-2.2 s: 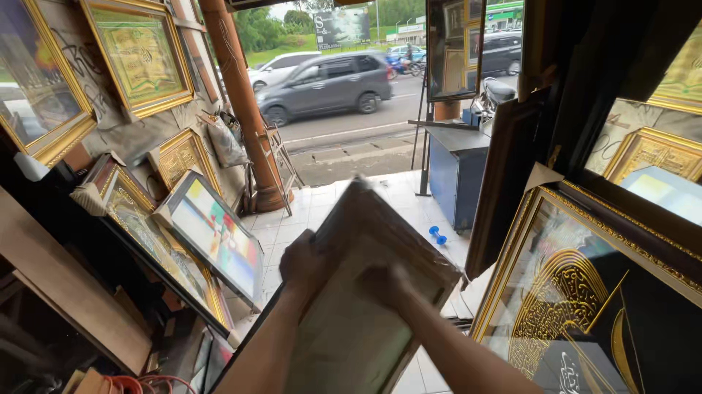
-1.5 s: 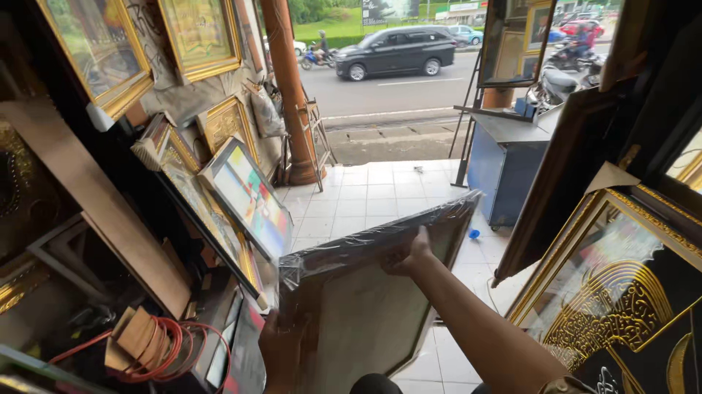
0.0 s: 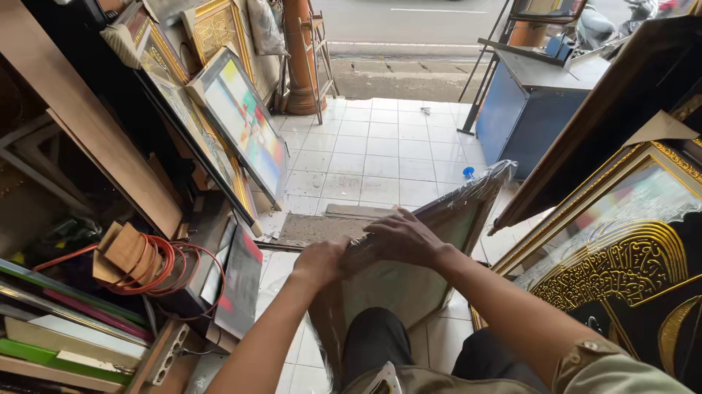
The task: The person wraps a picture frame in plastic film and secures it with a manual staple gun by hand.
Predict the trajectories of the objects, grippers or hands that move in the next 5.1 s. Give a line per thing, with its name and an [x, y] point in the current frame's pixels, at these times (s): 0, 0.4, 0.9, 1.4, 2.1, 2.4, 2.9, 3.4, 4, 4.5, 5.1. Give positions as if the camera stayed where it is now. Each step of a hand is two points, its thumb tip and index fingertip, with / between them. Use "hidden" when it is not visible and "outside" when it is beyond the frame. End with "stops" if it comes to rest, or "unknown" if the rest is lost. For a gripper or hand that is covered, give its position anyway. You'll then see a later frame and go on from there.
plastic-wrapped wooden picture frame: [395, 279] [394, 276] [396, 265] [398, 266] [411, 285] [414, 292] [412, 283] [406, 266] [405, 274] [403, 273] [413, 276]
silver staple gun: [384, 382] [384, 382] [384, 382] [384, 382] [384, 382] outside [355, 392] [384, 259] [382, 262] [407, 259] [412, 250]
left hand: [350, 278]/[347, 247] [339, 261]/[348, 249] [354, 261]/[354, 256] [363, 249]/[352, 252] [366, 257]/[352, 253] [368, 265]/[354, 261] [366, 260]/[349, 258] [360, 250]/[348, 246] [363, 254]/[351, 250] [371, 255]/[360, 244] [388, 245]/[381, 242]
right hand: [374, 259]/[364, 225] [378, 241]/[373, 238] [380, 241]/[375, 242] [372, 242]/[372, 245] [356, 321]/[351, 312] outside outside/[370, 390] [391, 279]/[393, 257] [397, 275]/[392, 253] [416, 279]/[409, 264] [418, 266]/[421, 245]

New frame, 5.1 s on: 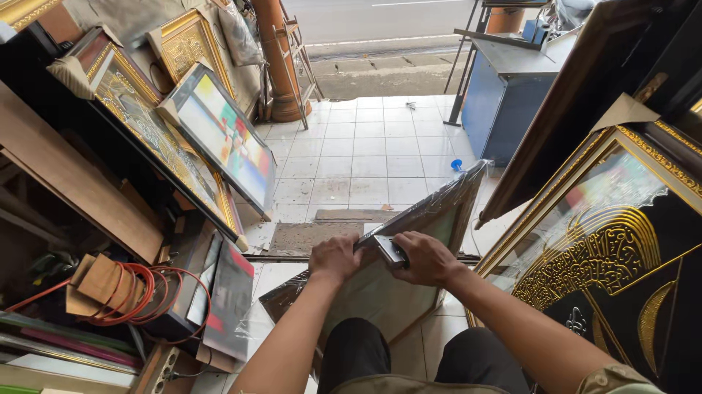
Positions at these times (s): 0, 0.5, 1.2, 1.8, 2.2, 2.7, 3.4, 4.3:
plastic-wrapped wooden picture frame: [391, 279] [389, 280] [391, 284] [381, 297] [373, 294] [369, 289] [372, 286] [375, 289]
silver staple gun: [391, 252] [391, 255] [348, 362] outside outside outside outside outside
left hand: [363, 250]/[357, 247] [365, 251]/[359, 248] [343, 294]/[322, 274] [271, 317]/[285, 291] [266, 316]/[265, 322] [276, 311]/[275, 302] [274, 312]/[268, 321] [273, 292]/[263, 285]
right hand: [393, 270]/[395, 247] [395, 272]/[394, 247] [364, 391]/[359, 363] [313, 318]/[294, 281] [309, 291]/[296, 275] [293, 301]/[290, 293] [295, 305]/[294, 302] outside

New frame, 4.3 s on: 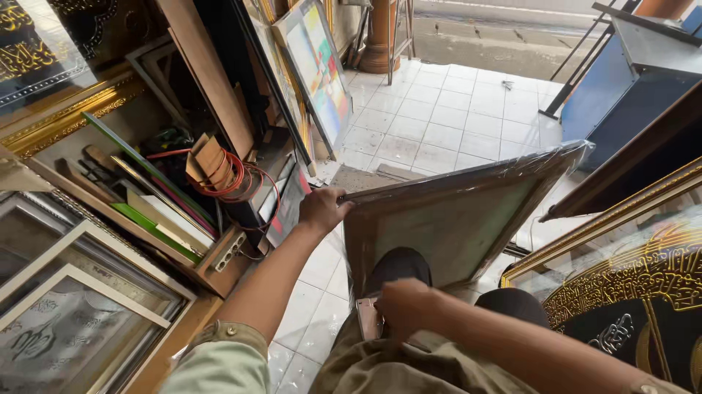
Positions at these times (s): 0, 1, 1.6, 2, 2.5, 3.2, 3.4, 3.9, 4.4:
plastic-wrapped wooden picture frame: [444, 230] [448, 218] [447, 223] [450, 224] [450, 224] [451, 227] [446, 225] [438, 216] [444, 221]
silver staple gun: [371, 317] [376, 211] [377, 219] [368, 223] [369, 219] [403, 292] [407, 293] [390, 292] [408, 205]
left hand: [353, 203]/[345, 196] [355, 203]/[354, 196] [348, 204]/[355, 195] [348, 207]/[357, 198] [345, 205]/[354, 196] [429, 219]/[415, 188] [409, 215]/[410, 181] [378, 191]/[387, 186] [387, 195]/[385, 197]
right hand: [386, 347]/[394, 322] [379, 232]/[386, 208] [378, 232]/[383, 224] [370, 242]/[376, 223] [369, 242]/[377, 213] [394, 323]/[380, 292] [386, 320]/[375, 294] [401, 320]/[404, 294] [405, 225]/[414, 208]

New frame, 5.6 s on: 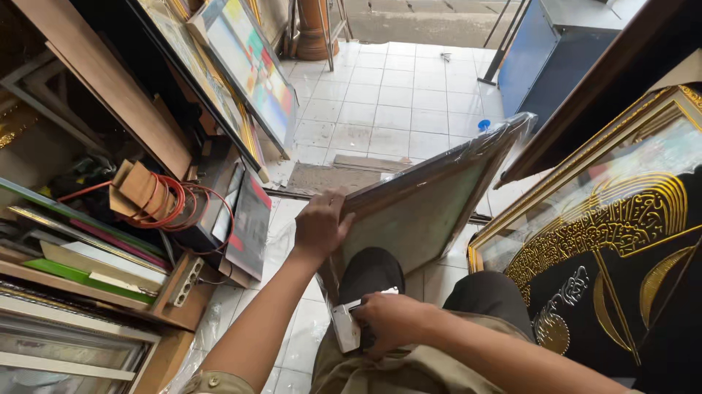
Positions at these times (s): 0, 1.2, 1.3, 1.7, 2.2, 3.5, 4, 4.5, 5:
plastic-wrapped wooden picture frame: [406, 224] [345, 218] [346, 219] [341, 216] [343, 212] [343, 204] [346, 202] [345, 200] [342, 211]
silver staple gun: [356, 320] [380, 285] stops
left hand: [352, 216]/[344, 191] [245, 167]/[247, 158] [258, 174]/[259, 158] [378, 194]/[377, 163] [391, 183]/[386, 175] [387, 165]/[378, 166] [387, 167]/[391, 164] [390, 167]/[383, 168] [383, 165]/[379, 159]
right hand: [370, 357]/[367, 328] [381, 185]/[387, 165] [405, 193]/[402, 167] [435, 192]/[422, 186] [413, 181]/[425, 177] [395, 165]/[395, 160] [398, 171]/[393, 164] [397, 171]/[395, 168] [387, 173]/[390, 169]

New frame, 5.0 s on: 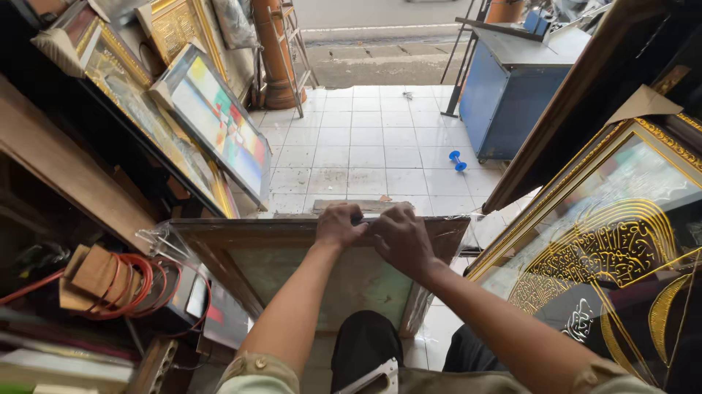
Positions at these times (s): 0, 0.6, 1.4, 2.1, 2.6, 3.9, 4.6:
plastic-wrapped wooden picture frame: [329, 279] [320, 296] [334, 282] [332, 284] stops
silver staple gun: [373, 380] outside [405, 245] [415, 269] [383, 258] [376, 252] [368, 242]
left hand: [366, 223]/[361, 216] [362, 239]/[357, 235] [380, 227]/[374, 218] [353, 239]/[365, 219] [353, 222]/[359, 219] [345, 229]/[352, 224] [353, 228]/[352, 224]
right hand: [373, 235]/[375, 230] outside [394, 265]/[413, 240] [413, 288]/[410, 266] [384, 277]/[389, 268] [368, 263]/[381, 258] [357, 259]/[378, 242]

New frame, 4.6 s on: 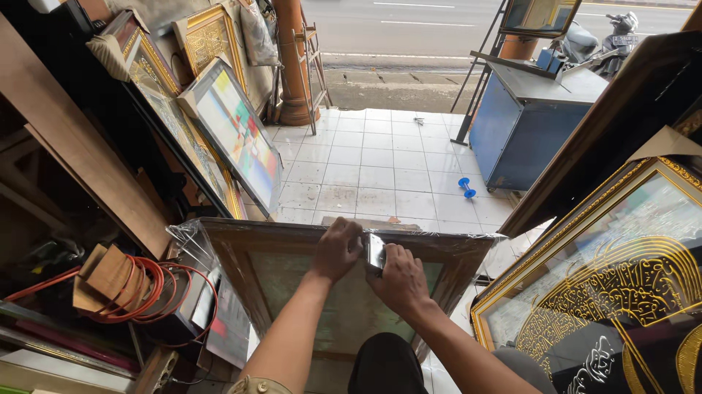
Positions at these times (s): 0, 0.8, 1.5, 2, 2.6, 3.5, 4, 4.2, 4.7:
plastic-wrapped wooden picture frame: [335, 293] [336, 294] [337, 289] [340, 291] [340, 290] [348, 309] [348, 301] [352, 294] [356, 288]
silver staple gun: [375, 253] [381, 266] [374, 252] [374, 251] [373, 255] outside [402, 383] stops
left hand: [361, 240]/[360, 235] [355, 241]/[357, 241] [359, 234]/[357, 237] [359, 236]/[358, 235] [359, 236]/[356, 235] [369, 258]/[365, 252] [431, 262]/[439, 237] [424, 249]/[430, 235] [439, 245]/[446, 237]
right hand: [363, 269]/[384, 255] [370, 283]/[388, 267] [364, 269]/[382, 253] [363, 266]/[384, 252] [368, 274]/[384, 258] outside/[406, 367] [479, 256]/[479, 248] [491, 249]/[483, 248] [478, 247]/[470, 233]

